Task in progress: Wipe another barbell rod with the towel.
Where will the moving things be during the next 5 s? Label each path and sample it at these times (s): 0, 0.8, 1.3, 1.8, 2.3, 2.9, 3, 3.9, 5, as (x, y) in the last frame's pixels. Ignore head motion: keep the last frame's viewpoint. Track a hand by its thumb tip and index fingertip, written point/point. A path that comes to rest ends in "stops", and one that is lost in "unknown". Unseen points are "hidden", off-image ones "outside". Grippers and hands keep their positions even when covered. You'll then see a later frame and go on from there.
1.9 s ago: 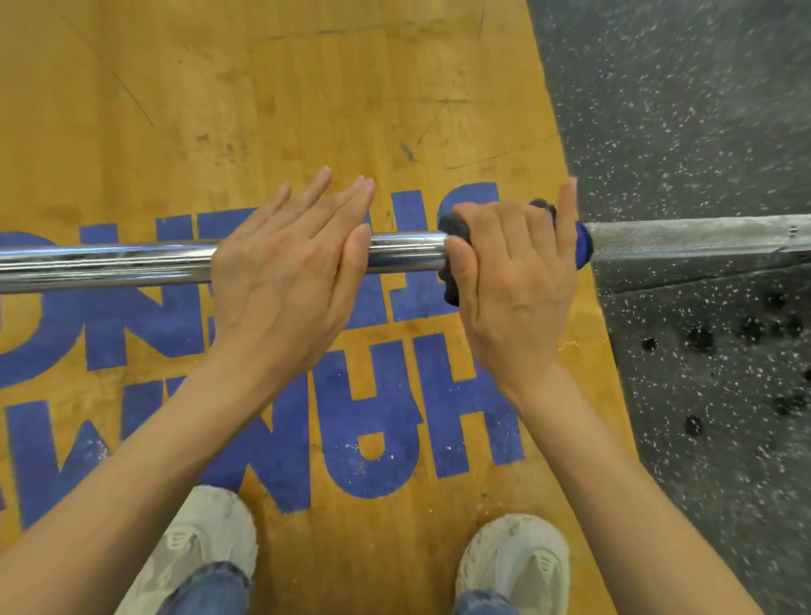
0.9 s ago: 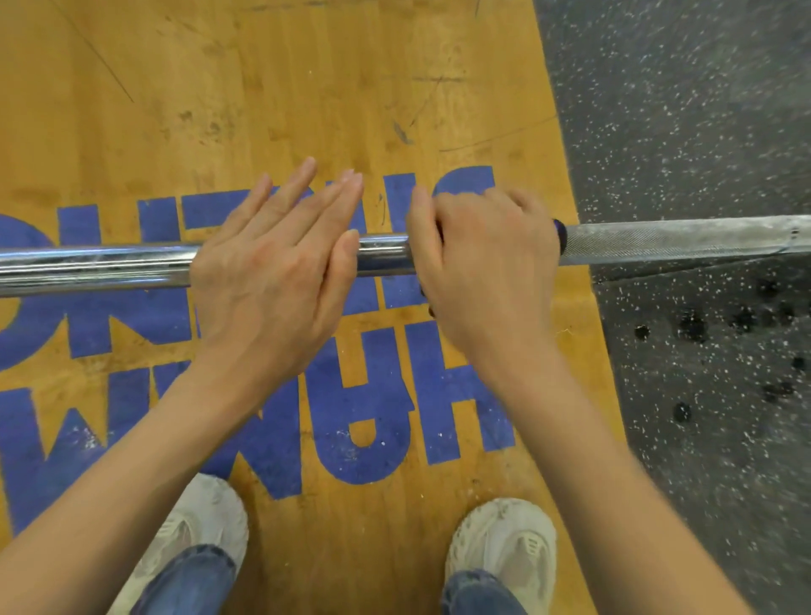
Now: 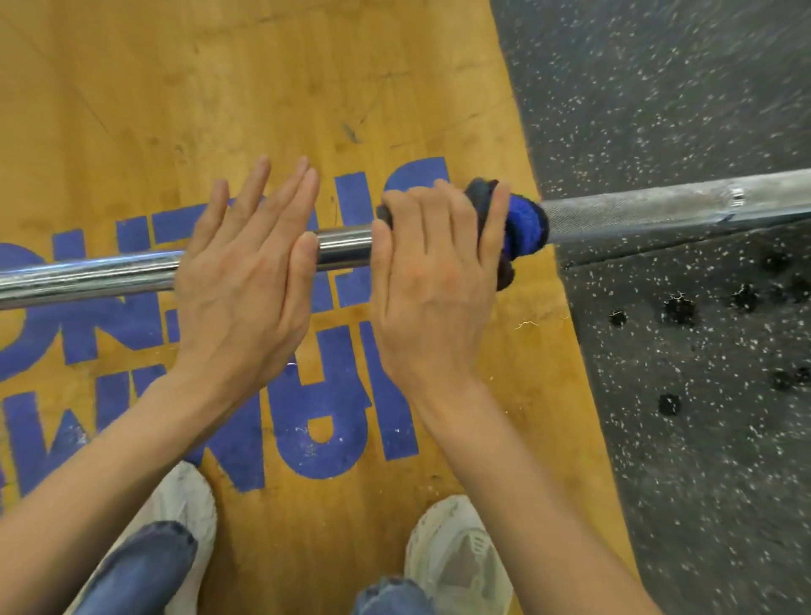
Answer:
dark gray and blue towel: (471, 231) (444, 235) (533, 222) (514, 259) (553, 332) (567, 393) (509, 389) (565, 283) (526, 191)
steel barbell with black plates: (361, 246) (350, 252) (415, 241) (414, 274) (427, 351) (434, 409) (407, 404) (426, 302) (412, 214)
left hand: (299, 223)/(298, 166) (300, 235)/(293, 181) (367, 196)/(367, 160) (364, 238)/(358, 189) (386, 329)/(378, 258) (391, 394)/(394, 317) (389, 383)/(389, 311) (370, 265)/(384, 247) (376, 169)/(341, 233)
right hand: (394, 216)/(399, 206) (402, 238)/(400, 204) (485, 218)/(476, 193) (478, 254)/(470, 230) (494, 313)/(484, 309) (509, 364)/(495, 368) (442, 368)/(441, 372) (516, 306)/(540, 239) (471, 153)/(464, 206)

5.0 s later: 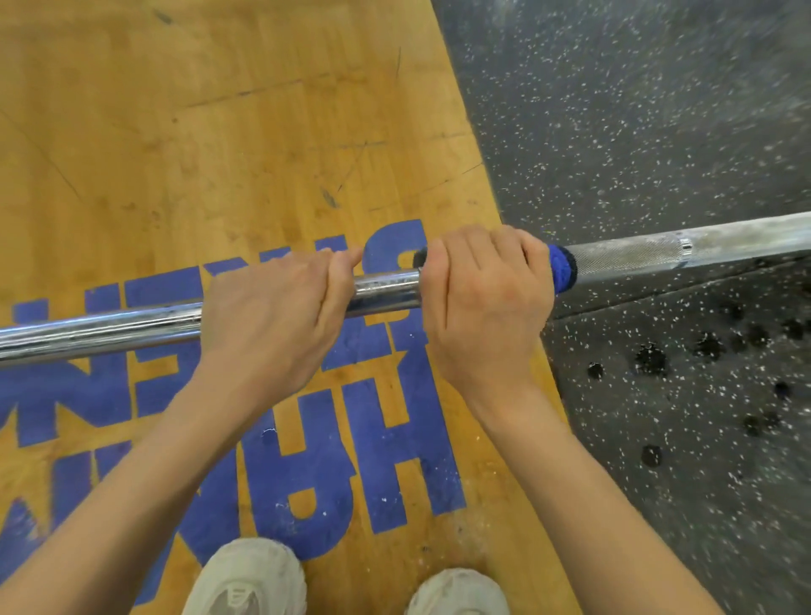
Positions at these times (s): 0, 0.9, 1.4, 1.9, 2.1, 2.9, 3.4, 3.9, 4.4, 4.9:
dark gray and blue towel: (501, 270) (595, 316) (549, 321) (620, 305) (619, 303) (643, 291) (651, 287) (637, 243) (578, 221) (608, 197)
steel barbell with black plates: (393, 290) (483, 334) (489, 331) (493, 318) (492, 317) (521, 312) (531, 304) (528, 263) (495, 241) (510, 213)
left hand: (356, 252)/(322, 308) (460, 325)/(468, 271) (469, 322)/(472, 266) (466, 323)/(474, 265) (466, 321)/(475, 269) (467, 303)/(461, 252) (504, 288)/(475, 255) (493, 239)/(471, 226) (478, 205)/(466, 208) (463, 175)/(454, 194)
right hand: (447, 236)/(443, 282) (571, 281)/(534, 288) (534, 305)/(512, 293) (608, 274)/(580, 278) (613, 268)/(584, 277) (607, 298)/(589, 251) (608, 296)/(594, 238) (603, 236)/(583, 197) (535, 234)/(523, 189) (577, 221)/(596, 146)

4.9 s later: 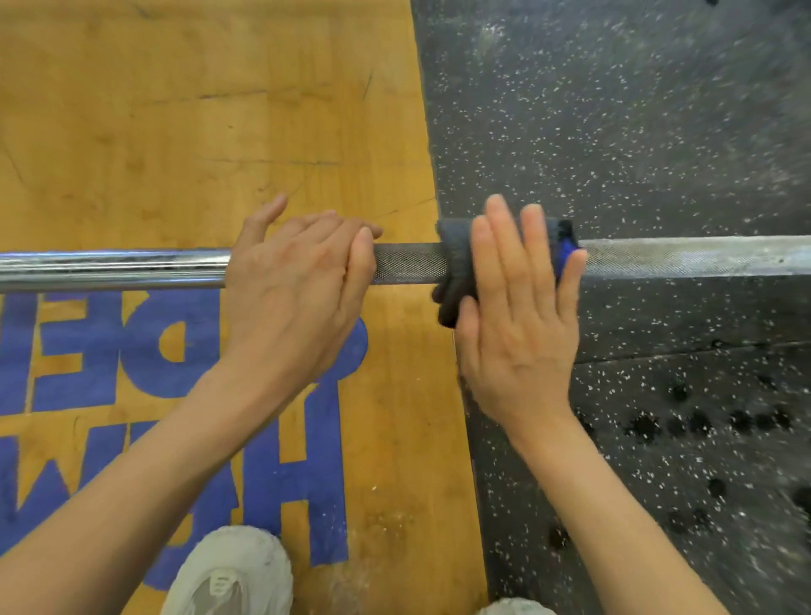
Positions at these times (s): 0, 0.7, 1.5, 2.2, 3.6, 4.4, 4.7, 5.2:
dark gray and blue towel: (507, 264) (527, 217) (495, 290) (497, 408) (521, 419) (531, 412) (528, 404) (632, 394)
steel barbell with black plates: (412, 264) (416, 220) (394, 302) (399, 417) (436, 432) (442, 422) (463, 413) (493, 393)
left hand: (349, 220)/(362, 234) (347, 184)/(362, 192) (356, 285)/(366, 243) (371, 380)/(370, 326) (416, 400)/(420, 359) (415, 392)/(422, 352) (410, 387)/(419, 354) (410, 369)/(418, 351)
right hand: (476, 284)/(495, 209) (502, 232)/(526, 159) (437, 297)/(436, 275) (437, 403)/(442, 382) (486, 430)/(482, 392) (482, 429)/(484, 383) (478, 373)/(475, 390) (599, 369)/(571, 352)

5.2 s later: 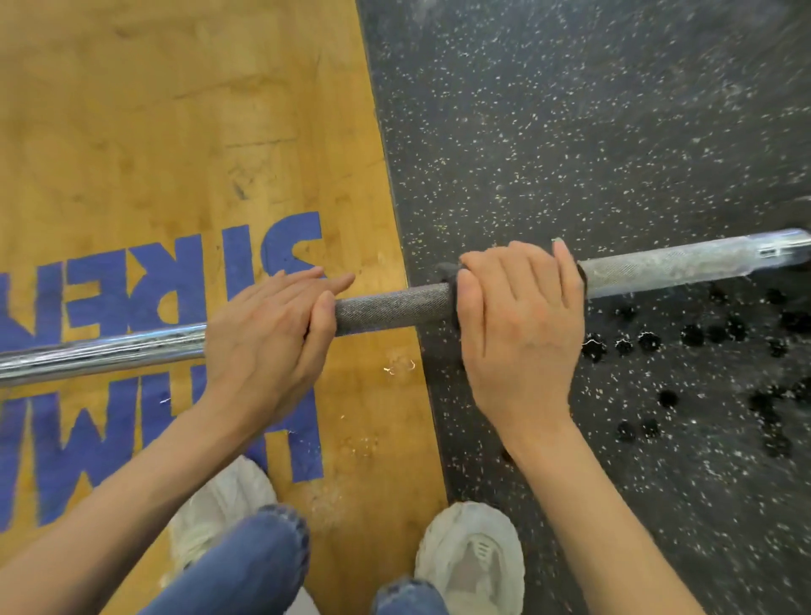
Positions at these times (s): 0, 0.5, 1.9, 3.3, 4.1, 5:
dark gray and blue towel: (516, 289) (487, 274) (520, 256) (495, 271) (509, 276) (521, 264)
steel barbell with black plates: (405, 307) (388, 299) (429, 279) (410, 291) (432, 288) (481, 277)
left hand: (318, 283)/(343, 279) (319, 270)/(348, 280) (394, 244)/(408, 244) (417, 306)/(408, 233) (417, 298)/(408, 237) (421, 278)/(410, 227)
right hand: (474, 267)/(470, 263) (425, 269)/(427, 255) (452, 277)/(470, 225) (469, 280)/(469, 243) (474, 225)/(494, 263) (457, 219)/(481, 261)

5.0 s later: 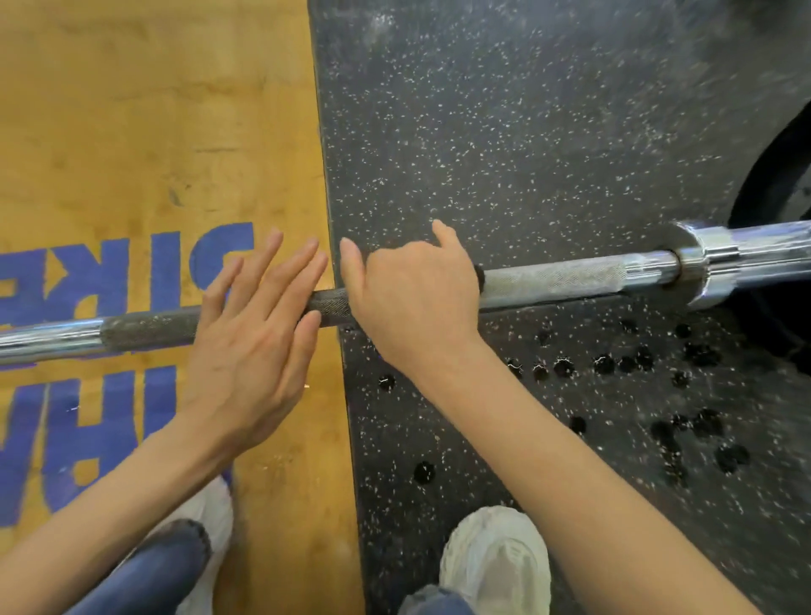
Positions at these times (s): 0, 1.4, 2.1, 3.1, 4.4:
dark gray and blue towel: (424, 289) (470, 277) (488, 246) (462, 125) (477, 155)
steel barbell with black plates: (380, 301) (405, 299) (400, 266) (389, 141) (405, 180)
left hand: (313, 299)/(314, 247) (386, 314)/(382, 246) (383, 274)/(376, 225) (366, 137)/(368, 86) (380, 212)/(378, 145)
right hand: (363, 242)/(385, 284) (454, 278)/(453, 240) (448, 278)/(458, 217) (429, 166)/(429, 100) (445, 172)/(438, 139)

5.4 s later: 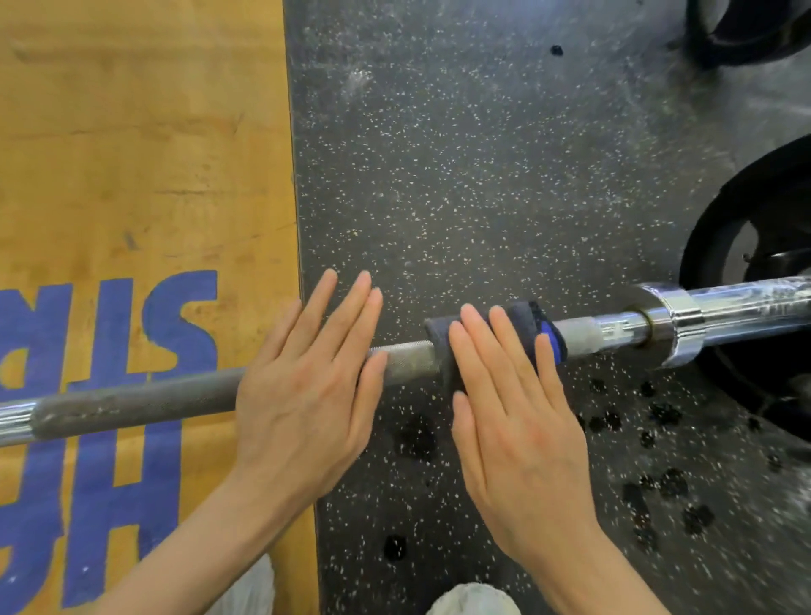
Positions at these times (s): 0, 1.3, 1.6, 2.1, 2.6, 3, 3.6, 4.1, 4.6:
dark gray and blue towel: (497, 344) (500, 358) (509, 355) (517, 359) (525, 352) (542, 348) (588, 343) (561, 326) (603, 307)
steel barbell with black plates: (405, 361) (411, 371) (408, 370) (436, 366) (436, 366) (439, 365) (476, 359) (467, 353) (474, 326)
left hand: (375, 345)/(365, 286) (379, 346)/(373, 296) (377, 349)/(379, 297) (416, 352)/(426, 302) (417, 350)/(429, 307) (418, 347)/(426, 305) (417, 348)/(430, 308) (416, 332)/(424, 298) (411, 298)/(420, 277)
right hand: (468, 382)/(466, 319) (456, 364)/(445, 345) (452, 324)/(441, 350) (471, 385)/(476, 333) (471, 337)/(458, 326) (484, 335)/(474, 315) (544, 329)/(531, 308) (537, 328)/(536, 287) (565, 310)/(573, 270)

